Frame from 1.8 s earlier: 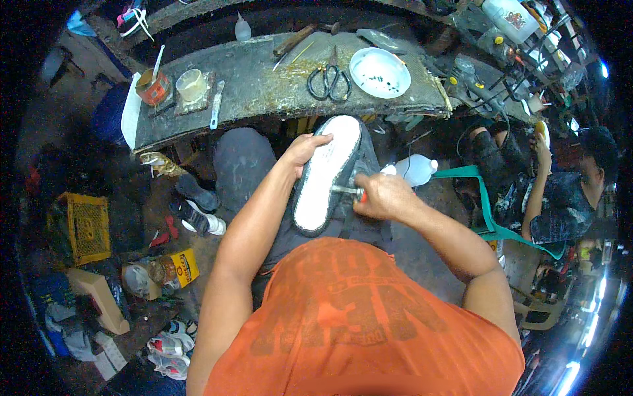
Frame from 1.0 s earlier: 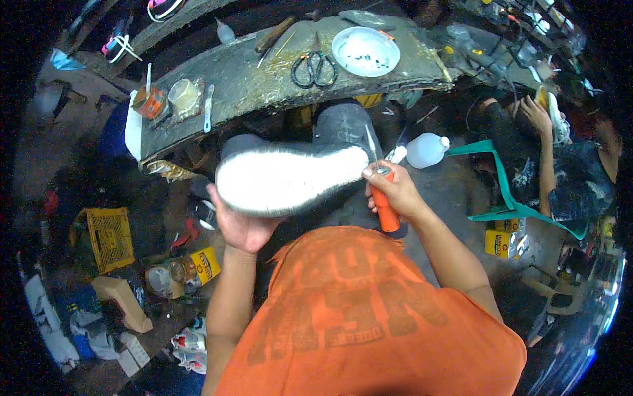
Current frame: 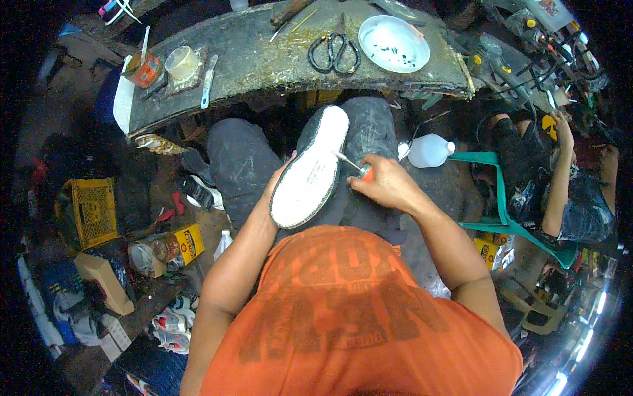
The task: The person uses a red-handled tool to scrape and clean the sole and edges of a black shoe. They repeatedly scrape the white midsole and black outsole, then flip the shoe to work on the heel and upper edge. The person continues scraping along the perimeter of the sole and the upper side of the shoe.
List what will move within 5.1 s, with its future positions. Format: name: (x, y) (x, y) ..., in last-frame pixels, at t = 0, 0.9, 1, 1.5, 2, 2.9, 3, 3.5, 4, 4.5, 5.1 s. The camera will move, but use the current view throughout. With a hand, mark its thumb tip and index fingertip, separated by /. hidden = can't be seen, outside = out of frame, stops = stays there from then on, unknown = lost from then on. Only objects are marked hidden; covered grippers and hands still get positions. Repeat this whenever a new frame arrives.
black lace-up shoe with white underside: (310, 168) (311, 166) (307, 164) (313, 163) (314, 160) (313, 161) (313, 162) (314, 159) (314, 159) (308, 159) (304, 153)
red-handled rotary tool: (366, 173) (356, 193) (353, 199) (348, 185) (344, 189) (341, 197) (341, 197) (338, 167) (336, 185) (334, 194) (345, 182)
left hand: (293, 153)/(319, 159) (294, 153)/(318, 157) (290, 152)/(315, 154) (296, 148)/(321, 152) (293, 146)/(314, 146) (294, 146)/(311, 149) (294, 146)/(310, 149) (297, 145)/(310, 145) (297, 145)/(313, 144) (293, 147)/(313, 144) (289, 145)/(304, 131)
right hand: (354, 180)/(367, 169) (351, 202)/(358, 186) (349, 207)/(357, 191) (343, 194)/(354, 180) (341, 199)/(352, 185) (344, 200)/(348, 185) (344, 203)/(347, 187) (341, 175)/(348, 158) (340, 190)/(341, 173) (340, 197)/(337, 182) (348, 188)/(352, 171)

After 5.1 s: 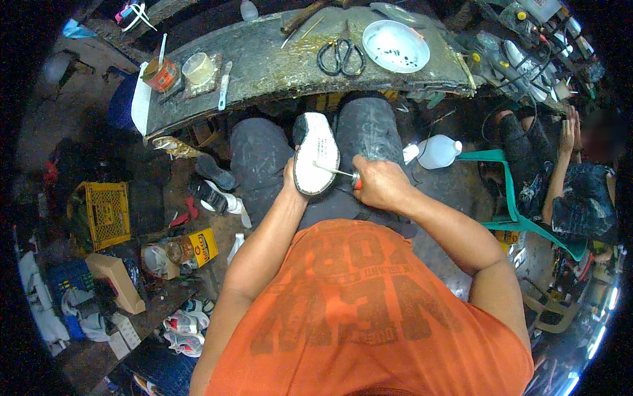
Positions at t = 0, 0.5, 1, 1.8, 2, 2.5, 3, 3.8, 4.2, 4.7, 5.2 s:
black lace-up shoe with white underside: (315, 154) (318, 156) (316, 156) (326, 157) (323, 158) (322, 158) (325, 160) (332, 163) stops
red-handled rotary tool: (356, 179) (355, 182) (355, 188) (354, 171) (343, 168) (343, 182) (365, 144) (370, 186) (367, 185) (379, 169) (393, 141)
left hand: (301, 147)/(316, 133) (303, 147)/(320, 136) (298, 146)/(323, 141) (309, 143)/(328, 142) (307, 144)/(327, 144) (307, 143)/(330, 141) (311, 151)/(331, 151) (319, 151)/(341, 156) (323, 153)/(340, 154) (323, 151)/(338, 151) (326, 149)/(341, 149)
right hand: (359, 184)/(362, 169) (358, 187)/(362, 172) (358, 190)/(362, 177) (357, 176)/(360, 160) (346, 170)/(348, 157) (348, 183)/(349, 168) (365, 155)/(373, 136) (374, 195)/(376, 175) (371, 187)/(374, 172) (384, 172)/(388, 159) (396, 155)/(399, 136)

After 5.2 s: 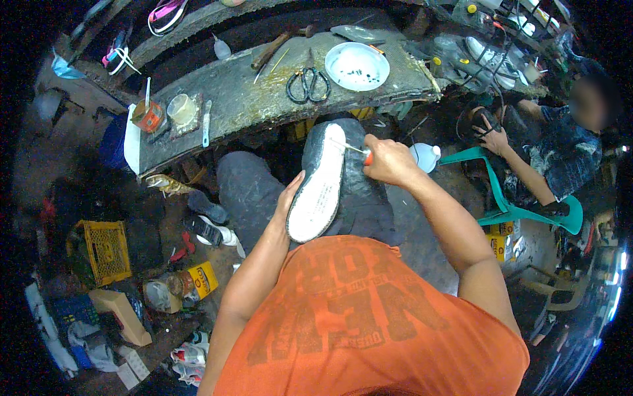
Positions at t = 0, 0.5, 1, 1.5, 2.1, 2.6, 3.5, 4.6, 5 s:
black lace-up shoe with white underside: (316, 183) (318, 182) (308, 182) (382, 52) (405, 64) (405, 64) (405, 64) outside outside
red-handled rotary tool: (367, 156) (375, 174) (416, 166) (420, 156) (433, 180) (420, 175) (411, 194) stops
white shallow bowl: (357, 66) (357, 66) (357, 66) (357, 66) (357, 66) (355, 54) (364, 14) stops
left hand: (306, 173)/(320, 172) (302, 168)/(322, 170) (291, 184)/(294, 167) (355, 44)/(389, 34) (333, 39)/(322, 37) (315, 47)/(319, 54) (344, 15)/(343, 23) outside outside
right hand: (371, 169)/(372, 150) (358, 163)/(364, 152) (407, 143)/(413, 145) (421, 133)/(427, 132) (436, 162)/(440, 163) (419, 158)/(425, 157) (407, 182)/(414, 180) (412, 176)/(420, 176) (413, 175)/(420, 174)

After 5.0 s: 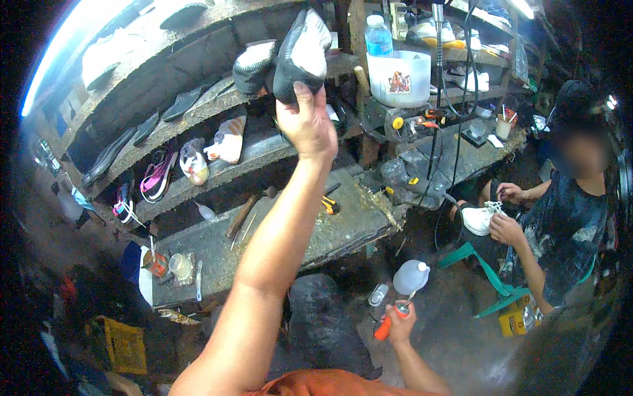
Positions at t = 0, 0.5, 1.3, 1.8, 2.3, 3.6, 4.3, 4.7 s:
black lace-up shoe with white underside: (302, 57) (318, 38) (318, 38) hidden hidden hidden hidden hidden
red-handled rotary tool: (392, 321) (395, 321) (381, 321) (360, 328) (364, 325) (324, 325) stops
black knit shoe with white underside: (254, 65) (254, 65) (212, 100) (293, 328) (296, 330) (278, 337) stops
left hand: (300, 82)/(292, 71) (332, 61)/(349, 63) (212, 141)/(166, 112) (270, 374)/(257, 340) (283, 305)/(294, 313) (278, 301)/(286, 313) (287, 296)/(282, 304) (287, 298)/(280, 308)
right hand: (388, 306)/(397, 303) (393, 308)/(402, 305) (375, 307)/(384, 300) (347, 315)/(357, 306) (350, 315)/(360, 306) (316, 332)/(323, 316) stops

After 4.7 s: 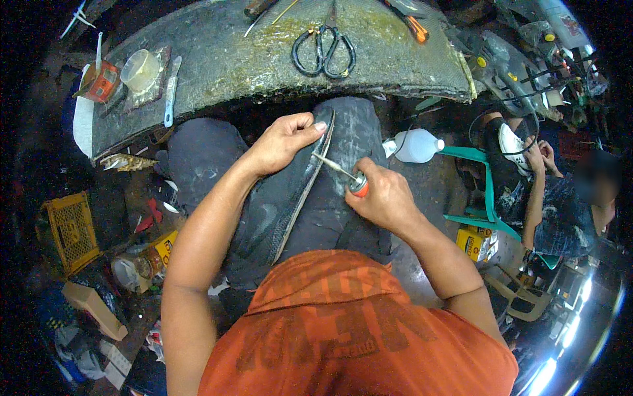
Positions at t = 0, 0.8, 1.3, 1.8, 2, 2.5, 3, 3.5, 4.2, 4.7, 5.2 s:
red-handled rotary tool: (357, 184) (366, 184) (360, 188) (352, 195) (352, 192) (362, 204) (358, 188) (351, 193) (348, 199) (350, 192) (344, 212)
left hand: (322, 128)/(304, 142) (332, 131)/(314, 147) (329, 127)/(304, 142) (322, 128)/(305, 139) (321, 124)/(304, 137) (305, 142)/(299, 156) (307, 138)/(314, 160) (313, 139)/(317, 162) (314, 137)/(318, 158) (315, 137)/(319, 157) (308, 131)/(314, 151)
right hand: (349, 191)/(360, 172) (363, 195)/(374, 175) (357, 195)/(363, 177) (349, 201)/(358, 182) (350, 201)/(359, 183) (359, 213)/(364, 192) (351, 198)/(359, 177) (348, 200)/(357, 183) (348, 205)/(354, 189) (349, 200)/(358, 183) (346, 218)/(351, 200)

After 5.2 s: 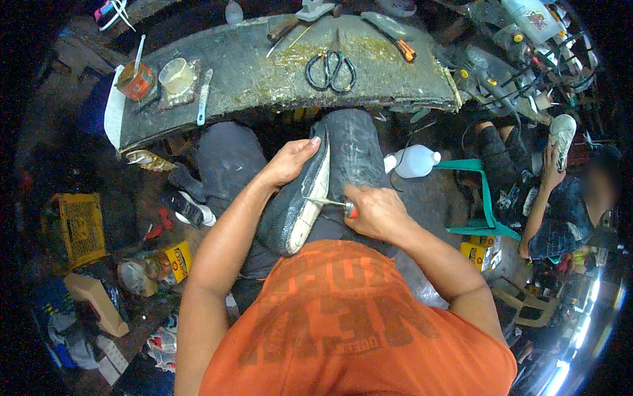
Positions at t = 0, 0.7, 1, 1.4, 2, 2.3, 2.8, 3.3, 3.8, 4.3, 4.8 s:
red-handled rotary tool: (349, 208) (346, 199) (352, 198) (355, 204) (351, 210) (357, 192) (364, 185) (364, 184) (354, 216) (358, 206) (375, 203)
black knit shoe with white underside: (297, 195) (303, 189) (305, 190) (307, 192) (310, 193) (312, 193) (309, 193) stops
right hand: (352, 214)/(355, 197) (347, 206)/(351, 189) (352, 206)/(353, 189) (357, 212)/(359, 195) (355, 214)/(355, 198) (360, 201)/(360, 186) (364, 195)/(365, 178) (364, 194)/(369, 177) (356, 218)/(356, 204) (362, 215)/(364, 199) (373, 218)/(372, 196)

